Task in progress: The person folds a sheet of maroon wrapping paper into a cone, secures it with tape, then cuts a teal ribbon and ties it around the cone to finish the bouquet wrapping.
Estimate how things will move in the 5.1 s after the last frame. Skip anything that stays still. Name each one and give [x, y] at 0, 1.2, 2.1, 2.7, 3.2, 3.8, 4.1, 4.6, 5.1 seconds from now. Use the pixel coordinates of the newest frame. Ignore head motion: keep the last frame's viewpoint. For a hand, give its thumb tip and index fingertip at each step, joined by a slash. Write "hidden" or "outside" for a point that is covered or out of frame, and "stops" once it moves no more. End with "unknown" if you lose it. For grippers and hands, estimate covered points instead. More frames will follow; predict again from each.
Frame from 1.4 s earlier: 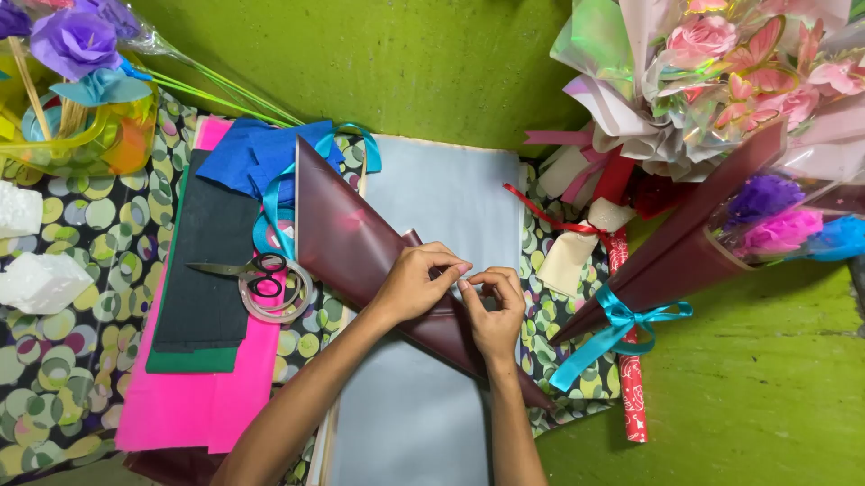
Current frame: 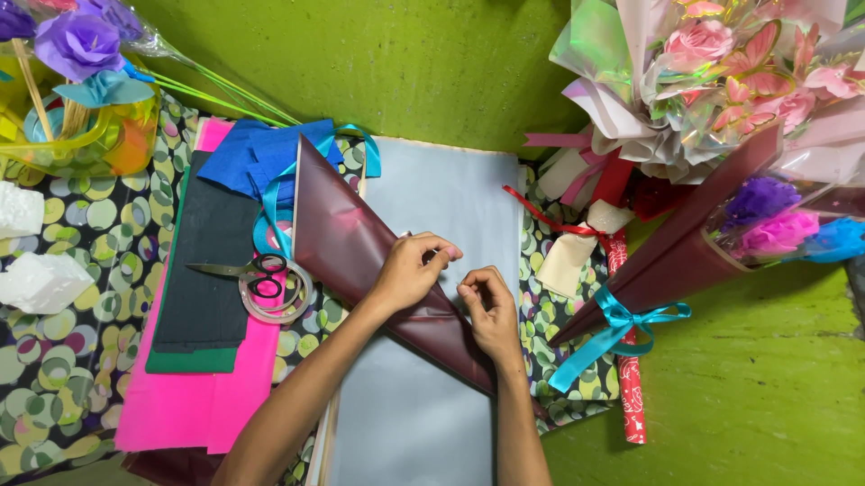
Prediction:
left hand: [453, 248]/[460, 254] [448, 247]/[456, 249] [449, 250]/[454, 259] [458, 258]/[466, 267] [453, 254]/[461, 258] [451, 249]/[459, 252] [451, 254]/[460, 255] [428, 257]/[433, 250] [432, 254]/[439, 253]
right hand: [460, 283]/[463, 285] [461, 289]/[471, 266] [458, 291]/[453, 265] [459, 271]/[459, 267] [461, 289]/[455, 263] [458, 289]/[456, 259] [465, 269]/[458, 258] [439, 275]/[434, 260] [446, 276]/[439, 271]

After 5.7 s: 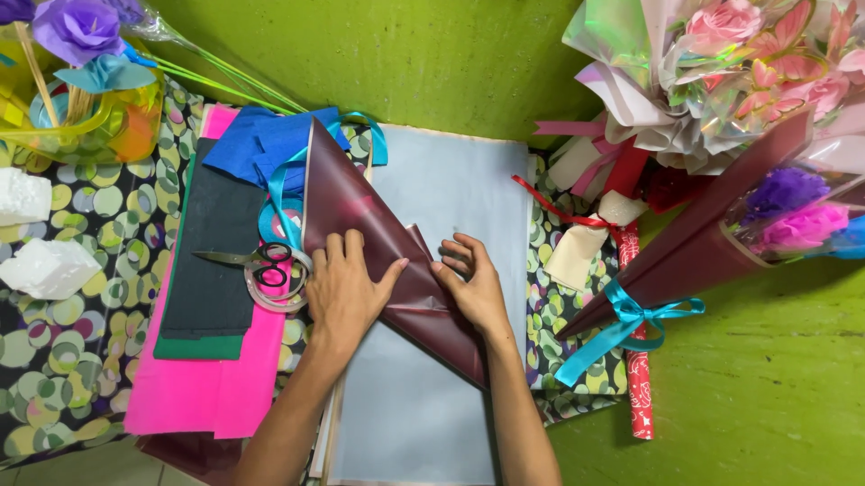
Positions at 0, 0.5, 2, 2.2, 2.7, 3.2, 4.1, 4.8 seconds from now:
maroon paper bouquet cone: [388, 262] [387, 260] [408, 177] [438, 175] [445, 183] [441, 184] [445, 201] [424, 201]
left hand: [403, 261]/[359, 250] [390, 260]/[356, 244] [443, 253]/[350, 169] [432, 232]/[338, 164] [405, 189]/[420, 174] [404, 189]/[408, 172] [387, 196]/[395, 182] [395, 210]/[425, 192]
right hand: [433, 265]/[456, 235] [421, 273]/[452, 231] [418, 312]/[494, 216] [438, 309]/[501, 215] [456, 320]/[473, 209] [470, 297]/[479, 225] [443, 381]/[453, 317] [497, 374]/[446, 303]

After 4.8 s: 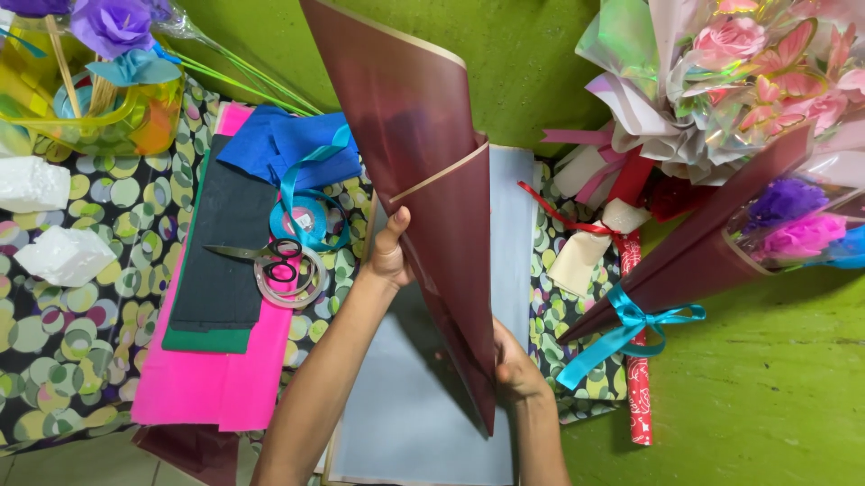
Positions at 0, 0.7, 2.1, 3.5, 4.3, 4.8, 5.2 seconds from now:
maroon paper bouquet cone: [435, 203] [454, 198] [472, 194] [476, 190] [431, 183] [446, 169] [446, 152]
left hand: [407, 210]/[435, 194] [469, 207]/[450, 166] [476, 284]/[469, 204] [457, 274]/[455, 195] [447, 245]/[394, 166] [437, 246]/[404, 136] [464, 245]/[422, 174]
right hand: [504, 372]/[453, 303] [464, 277]/[469, 283] [467, 272]/[485, 278] [517, 251]/[504, 223] [411, 352]/[458, 250] [416, 317]/[443, 286] [410, 324]/[428, 322]

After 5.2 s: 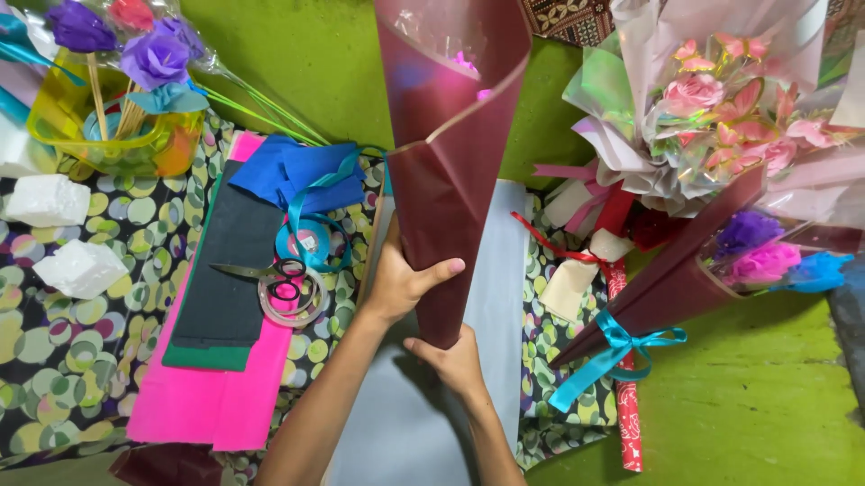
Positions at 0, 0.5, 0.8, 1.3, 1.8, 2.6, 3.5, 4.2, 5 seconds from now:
maroon paper bouquet cone: [446, 182] [454, 195] [454, 198] [430, 249] [436, 257] [432, 235] [466, 257] [431, 278] [420, 273]
left hand: [462, 266]/[424, 201] [431, 239]/[437, 208] [440, 218]/[437, 159] [413, 158]/[393, 127] [392, 152]/[417, 133] [466, 204]/[395, 168] [438, 216]/[407, 200] [435, 282]/[393, 250] [410, 274]/[381, 253]
right hand: [407, 345]/[424, 343] [399, 371]/[428, 384] [407, 375]/[426, 364] [408, 407]/[425, 410] [416, 414]/[443, 406] [411, 398]/[434, 381] [409, 398]/[417, 398] [449, 294]/[453, 287] [431, 307]/[470, 285]

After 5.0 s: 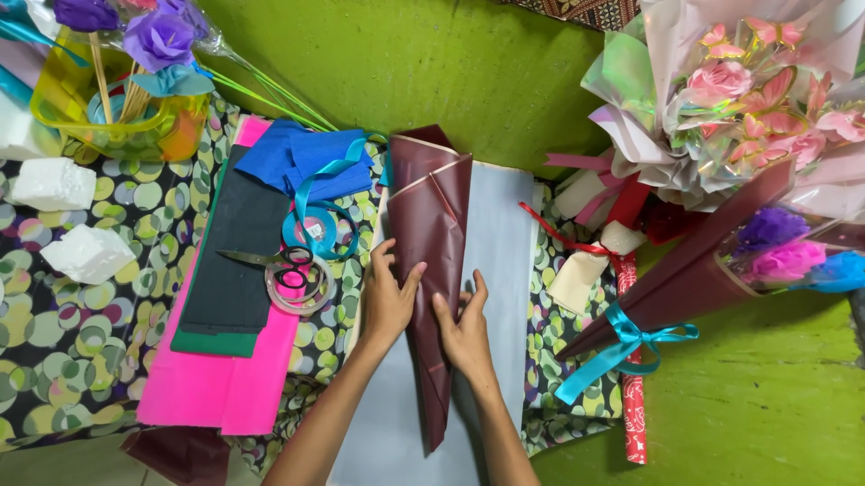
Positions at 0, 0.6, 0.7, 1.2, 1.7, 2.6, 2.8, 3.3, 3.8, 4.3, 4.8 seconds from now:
maroon paper bouquet cone: [428, 263] [430, 253] [425, 239] [438, 269] [435, 284] [450, 288] stops
teal ribbon with spool: [314, 215] [314, 215] [314, 215] [314, 215] [314, 215] [314, 215] [314, 215] [314, 215] [319, 203] [369, 240] [376, 234]
left hand: [418, 264]/[389, 242] [416, 257]/[392, 247] [439, 274]/[386, 239] [446, 284]/[405, 250] [432, 289]/[414, 265] [425, 266]/[413, 263] [426, 267]/[422, 265] [372, 272]/[377, 260] [307, 199]/[300, 193] [377, 255]/[382, 253] [349, 280]/[349, 231]
right hand: [439, 298]/[479, 275] [401, 374]/[437, 334] [400, 377]/[440, 333] [442, 323]/[449, 300] [457, 304]/[461, 297] [488, 249]/[471, 249] [478, 251]/[471, 249] [484, 279]/[493, 268] [434, 283]/[433, 279] [405, 212]/[396, 207] [466, 162]/[470, 151]

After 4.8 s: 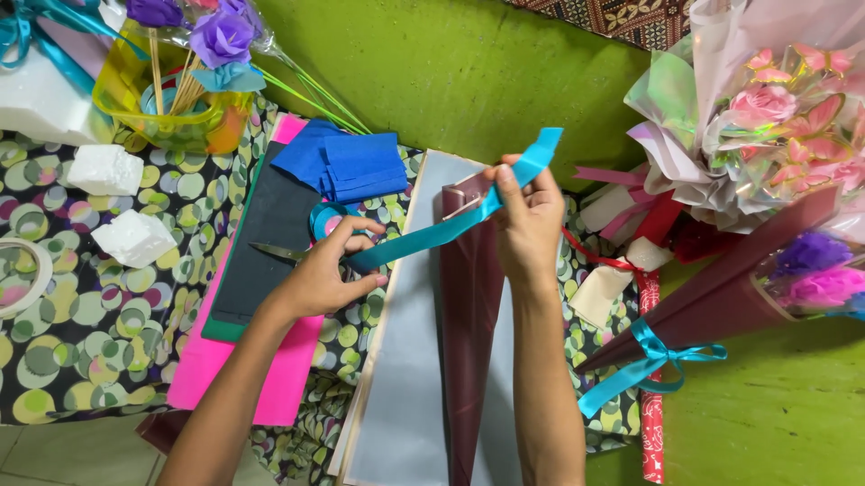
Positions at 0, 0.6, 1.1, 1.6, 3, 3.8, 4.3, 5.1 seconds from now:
teal ribbon with spool: [439, 234] [454, 225] [370, 227] [359, 233] [457, 252] [464, 251] [435, 216] [432, 210]
black-handled scissors: [300, 257] [300, 257] [300, 257] [300, 257] [303, 289] [298, 289] [400, 264] [395, 278]
clear tape roll: [332, 279] [332, 279] [351, 286] stops
left hand: [380, 279]/[383, 231] [344, 186]/[335, 180] [303, 160]/[268, 140] [351, 258]/[332, 190] [356, 204]/[336, 182] [350, 205]/[348, 193] [336, 190]/[345, 164] [332, 175]/[341, 147]
right hand: [503, 169]/[507, 160] [605, 216]/[601, 211] [368, 282]/[371, 264] [412, 216]/[400, 220] [314, 317]/[318, 307] [317, 299]/[315, 301] [419, 293]/[430, 275] [403, 321]/[429, 297]

